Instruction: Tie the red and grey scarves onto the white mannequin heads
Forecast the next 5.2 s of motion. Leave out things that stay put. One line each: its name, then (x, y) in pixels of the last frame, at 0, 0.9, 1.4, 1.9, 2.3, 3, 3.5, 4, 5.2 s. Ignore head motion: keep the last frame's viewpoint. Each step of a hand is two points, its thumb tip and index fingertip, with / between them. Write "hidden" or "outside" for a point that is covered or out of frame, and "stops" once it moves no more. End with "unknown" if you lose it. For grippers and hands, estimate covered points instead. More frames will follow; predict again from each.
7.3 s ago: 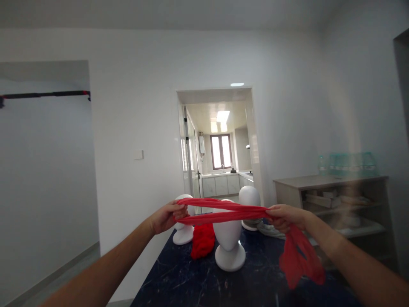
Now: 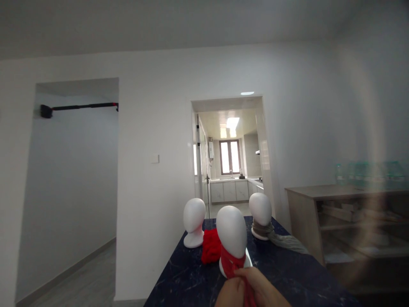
light red scarf: (235, 266) (240, 270) (246, 270) (261, 275) (275, 280) (271, 275) (341, 240) (307, 254) (305, 275)
white mannequin head: (231, 234) (231, 234) (231, 234) (234, 235) (238, 232) (255, 237) (314, 204) (292, 223) (277, 226)
left hand: (240, 283)/(246, 286) (236, 282)/(226, 246) (234, 285)/(226, 248) (234, 286)/(225, 248) (233, 283)/(231, 247) (240, 286)/(239, 256) (237, 283)/(240, 259) (237, 283)/(239, 261) (217, 262)/(217, 252)
right hand: (235, 272)/(236, 278) (257, 286)/(256, 293) (272, 282)/(273, 289) unknown

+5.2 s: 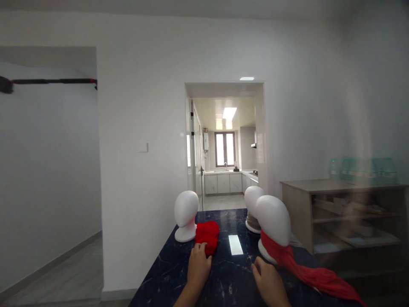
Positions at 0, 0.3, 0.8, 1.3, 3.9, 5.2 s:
bright red scarf: (206, 236) (208, 234) (236, 265) (249, 273) (267, 292) (229, 278)
left hand: (209, 256)/(209, 246) (216, 250)/(213, 245) (235, 285)/(243, 278) unknown
right hand: (255, 262)/(254, 270) (255, 267)/(253, 274) (249, 272)/(245, 264) (259, 261)/(256, 261) unknown

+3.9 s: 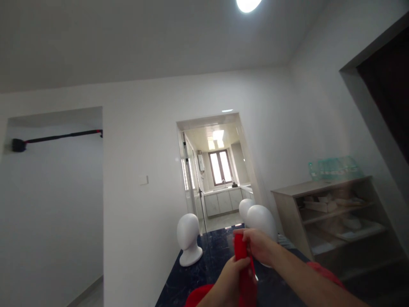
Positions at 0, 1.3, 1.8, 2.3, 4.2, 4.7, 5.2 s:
bright red scarf: (245, 271) (230, 290) (237, 289) (237, 287) (278, 243) (247, 274) (238, 238)
white mannequin head: (189, 235) hidden (188, 233) (198, 232) (221, 253) stops

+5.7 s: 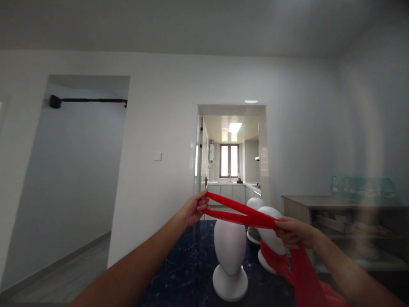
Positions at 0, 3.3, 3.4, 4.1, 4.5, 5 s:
bright red scarf: (257, 219) (233, 284) (233, 285) (232, 290) (229, 285) (221, 285)
left hand: (209, 190)/(201, 199) (244, 292)/(241, 280) (242, 294)/(240, 283) (227, 290)/(232, 281) (214, 285)/(214, 276) (210, 277)/(211, 271)
right hand: (275, 221)/(284, 233) (227, 295)/(228, 277) (234, 293)/(230, 278) (244, 288)/(239, 284) (249, 290)/(245, 289) (247, 291)/(243, 290)

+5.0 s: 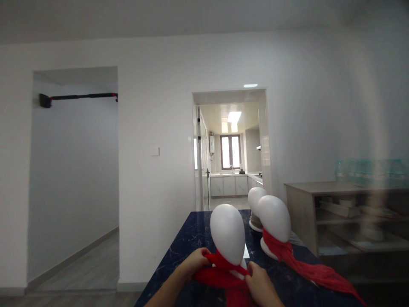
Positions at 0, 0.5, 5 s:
bright red scarf: (224, 273) (217, 268) (346, 292)
white mannequin head: (228, 237) (228, 237) (306, 250)
left hand: (212, 266)/(213, 260) (187, 249)/(193, 247) (316, 299)/(289, 241)
right hand: (250, 277)/(245, 276) (246, 279)/(240, 274) (376, 285)/(370, 282)

